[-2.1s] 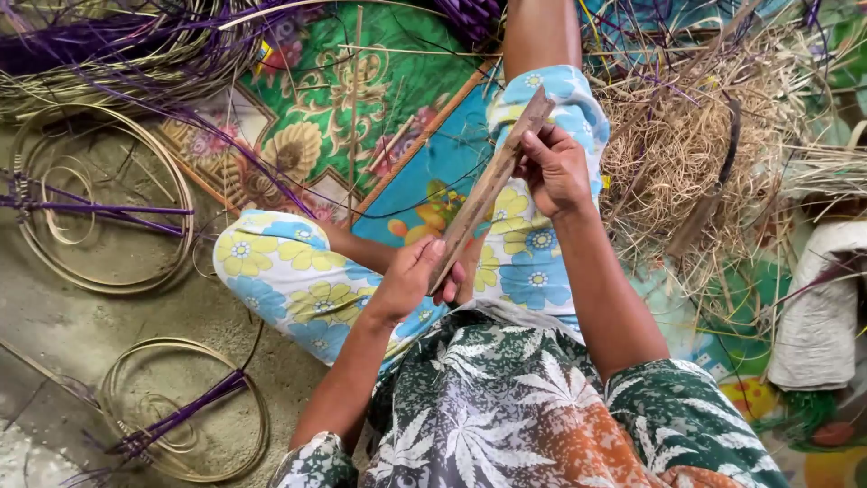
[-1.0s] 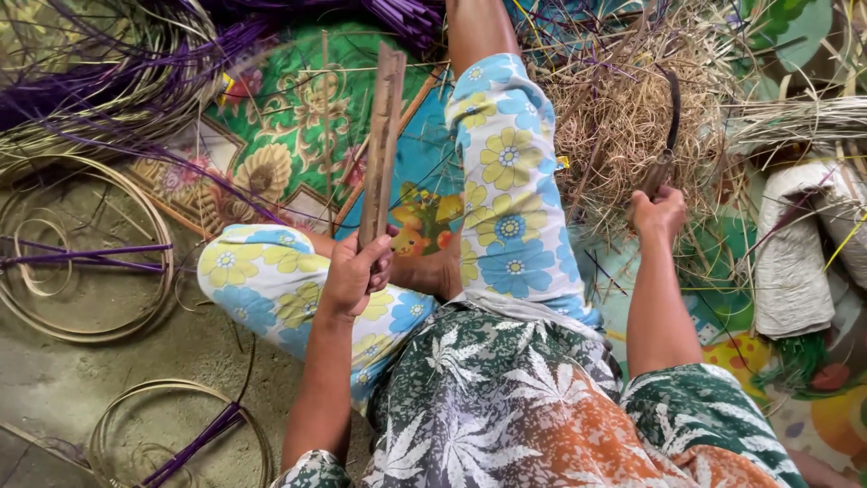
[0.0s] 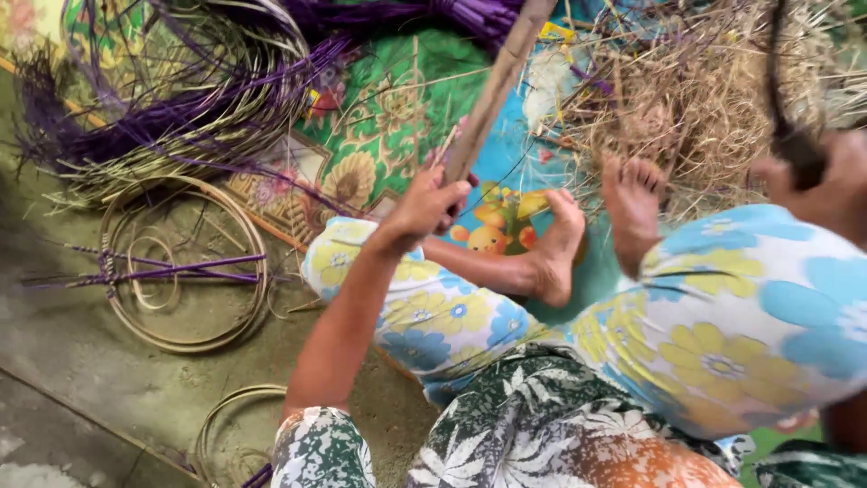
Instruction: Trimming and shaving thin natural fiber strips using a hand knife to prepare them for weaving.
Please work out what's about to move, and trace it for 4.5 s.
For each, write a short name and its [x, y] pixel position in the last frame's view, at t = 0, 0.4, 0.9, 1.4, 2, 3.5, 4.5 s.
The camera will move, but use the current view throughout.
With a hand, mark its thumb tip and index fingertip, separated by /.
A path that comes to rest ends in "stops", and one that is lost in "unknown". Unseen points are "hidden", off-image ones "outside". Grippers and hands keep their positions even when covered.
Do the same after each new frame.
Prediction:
flat brown bamboo slat: [494, 88] [663, 110] [705, 79] [700, 81] [674, 100] [521, 195] [675, 85]
curved knife with wooden handle: [782, 115] [637, 185] [626, 181] [623, 184] [625, 188] [639, 179] [613, 188]
left hand: [463, 188]/[473, 184] [578, 198]/[584, 202] [600, 188]/[602, 204] [600, 189]/[591, 211] [587, 196]/[601, 200] [481, 274]/[492, 266] [593, 188]/[580, 210]
right hand: [769, 154]/[814, 148] [695, 198]/[708, 193] [680, 187]/[701, 195] [679, 194]/[693, 194] [679, 193]/[695, 193] [682, 187]/[694, 189] [677, 196]/[690, 196]

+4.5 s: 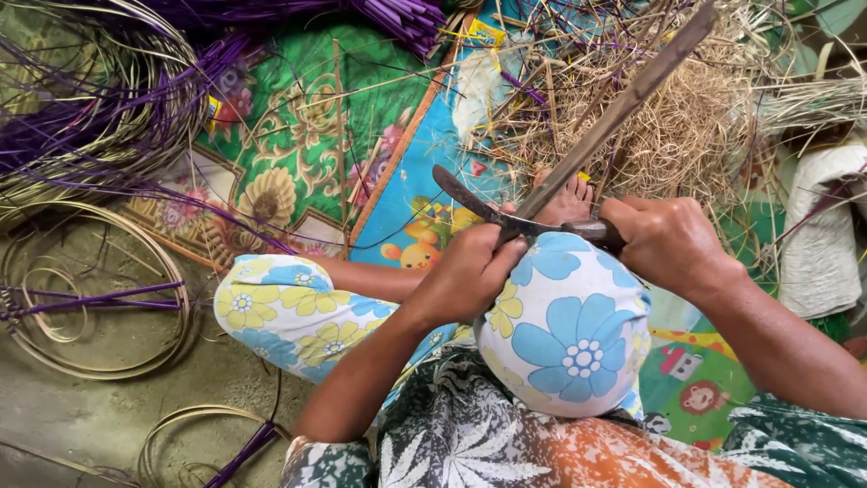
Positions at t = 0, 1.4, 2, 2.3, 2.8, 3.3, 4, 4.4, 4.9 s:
flat brown bamboo slat: [603, 129] [460, 285] [486, 238] [477, 227] [459, 131] [459, 113] [557, 130] [547, 161] [564, 130]
curved knife with wooden handle: [545, 229] [582, 202] [618, 50] [616, 54] [637, 11] [524, 170] [528, 234] [536, 235] [528, 238]
left hand: [519, 245]/[509, 264] [406, 367]/[423, 355] [439, 333]/[434, 345] [452, 219]/[462, 245] [421, 214]/[422, 223] [454, 209]/[456, 187] [509, 253]/[503, 264] [496, 276]/[504, 254] [510, 260]/[498, 282]
right hand: [612, 227]/[623, 230] [630, 227]/[638, 223] [556, 137]/[564, 125] [549, 136]/[557, 132] [585, 72]/[584, 79] [566, 180]/[573, 175] [595, 219]/[613, 227] [594, 218]/[620, 231] [593, 218]/[612, 227]

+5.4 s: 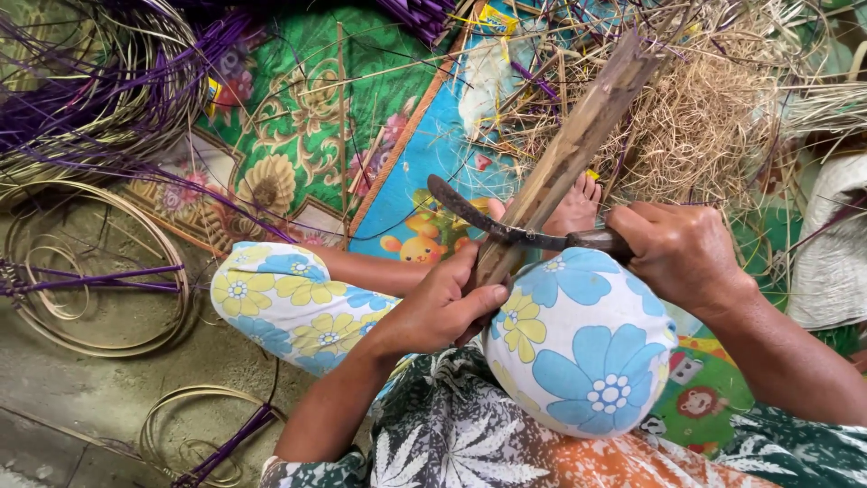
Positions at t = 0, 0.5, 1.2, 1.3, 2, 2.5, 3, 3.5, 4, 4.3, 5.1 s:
flat brown bamboo slat: [555, 174] [520, 211] [487, 251] [485, 254] [463, 283] [444, 313] [424, 289] [474, 246] [472, 262] [480, 254] [495, 214]
curved knife with wooden handle: [546, 241] [541, 249] [535, 252] [535, 253] [536, 258] [540, 261] [644, 132] [574, 61] [580, 61] [579, 62] [551, 212]
left hand: [499, 291]/[509, 264] [483, 318]/[494, 286] [456, 348]/[469, 311] [455, 351]/[460, 333] [437, 377]/[442, 355] [420, 402]/[420, 388] [407, 379]/[407, 366] [456, 331]/[458, 326] [436, 314]/[447, 333] [444, 246]/[481, 253] [489, 261]/[496, 243]
right hand: [614, 230]/[635, 241] [612, 230]/[630, 241] [609, 234]/[622, 238] [612, 233]/[624, 238] [615, 239]/[622, 241] [614, 244]/[629, 244] [603, 212]/[618, 202] [519, 157]/[541, 155] [523, 151]/[531, 116] [518, 159]/[535, 135] [592, 196]/[632, 213]

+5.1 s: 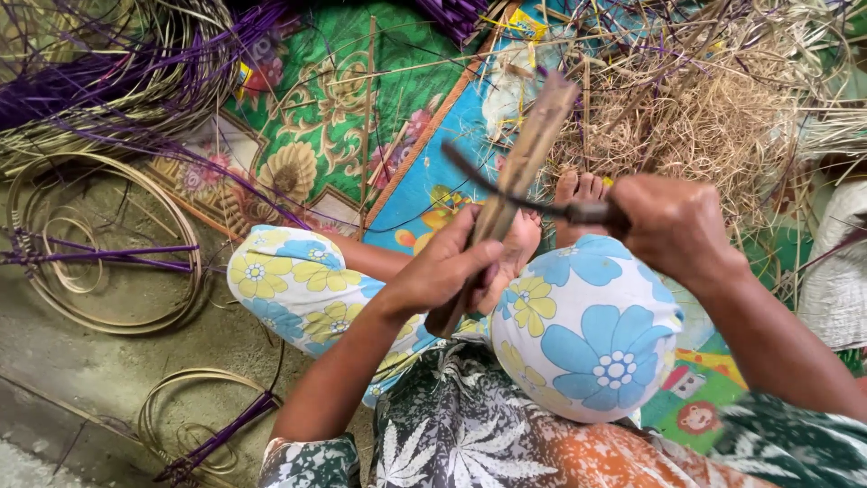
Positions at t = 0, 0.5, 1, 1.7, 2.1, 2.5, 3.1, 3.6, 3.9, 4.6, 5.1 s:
flat brown bamboo slat: [501, 206] [541, 203] [538, 206] [491, 257] [458, 296] [436, 327] [570, 186] [528, 247] [568, 191] [497, 278] [330, 137]
curved knife with wooden handle: [553, 210] [552, 240] [550, 245] [550, 247] [545, 246] [546, 257] [536, 244] [559, 244] [554, 240] [566, 236] [618, 82]
left hand: [493, 250]/[501, 233] [520, 264]/[516, 259] [516, 272]/[510, 270] [478, 321]/[479, 307] [452, 348]/[461, 324] [428, 377]/[428, 367] [536, 262]/[537, 245] [499, 311]/[503, 290] [536, 265]/[527, 282] [476, 342]/[491, 313] [381, 158]/[372, 149]
right hand: [593, 196]/[630, 213] [616, 233]/[633, 238] [607, 236]/[636, 243] [608, 239]/[634, 242] [613, 238]/[630, 239] [618, 245]/[632, 245] [611, 229]/[611, 221] [625, 235]/[647, 247] [626, 236]/[639, 242] [629, 234]/[648, 241] [580, 140]/[584, 134]

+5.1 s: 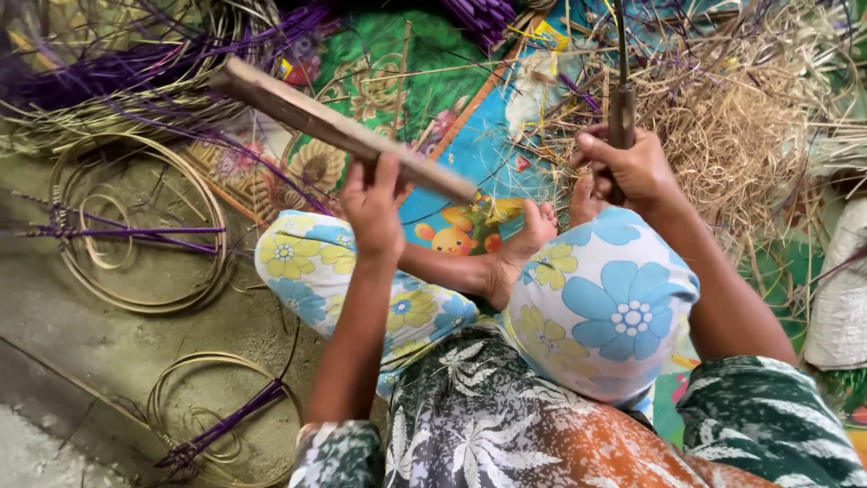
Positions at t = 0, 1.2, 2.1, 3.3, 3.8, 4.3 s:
flat brown bamboo slat: [345, 131] [580, 128] [594, 163] [495, 258] [321, 205] [416, 148]
curved knife with wooden handle: [622, 84] [539, 191] [544, 216] [567, 207] [648, 44] [518, 144]
left hand: [393, 152]/[385, 144] [515, 225]/[533, 227] [517, 254]/[524, 242] [437, 332]/[454, 311] [331, 266]/[354, 271] [420, 227]/[428, 232]
right hand: [584, 139]/[588, 135] [585, 201]/[618, 195] [602, 219]/[620, 211] [607, 199]/[634, 217] [612, 103]/[632, 94] [503, 128]/[491, 119]

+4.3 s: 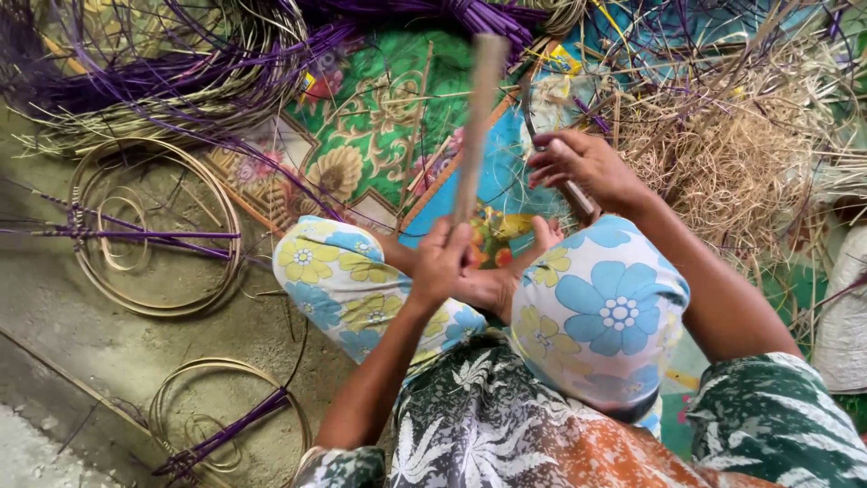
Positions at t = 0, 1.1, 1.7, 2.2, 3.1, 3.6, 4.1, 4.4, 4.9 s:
flat brown bamboo slat: [473, 152] [758, 306] [672, 243] [696, 255] [674, 245] [625, 255] [643, 255] [653, 260] [671, 230]
curved knife with wooden handle: [553, 169] [528, 146] [528, 146] [528, 146] [491, 55] [641, 68] [654, 75] stops
left hand: [467, 224]/[472, 231] [449, 292]/[447, 257] [455, 285]/[448, 250] [439, 208]/[437, 204] [493, 107]/[476, 82] [595, 103]/[615, 54] [412, 151]/[407, 127] [380, 190]/[362, 183] [352, 181]/[338, 175]
right hand: [553, 143]/[539, 137] [827, 256]/[826, 247] [661, 245]/[658, 236] [703, 256]/[671, 267] [649, 257]/[632, 261] [643, 259]/[646, 284] [626, 290]/[645, 302] [631, 294]/[646, 305] [654, 257]/[665, 264]

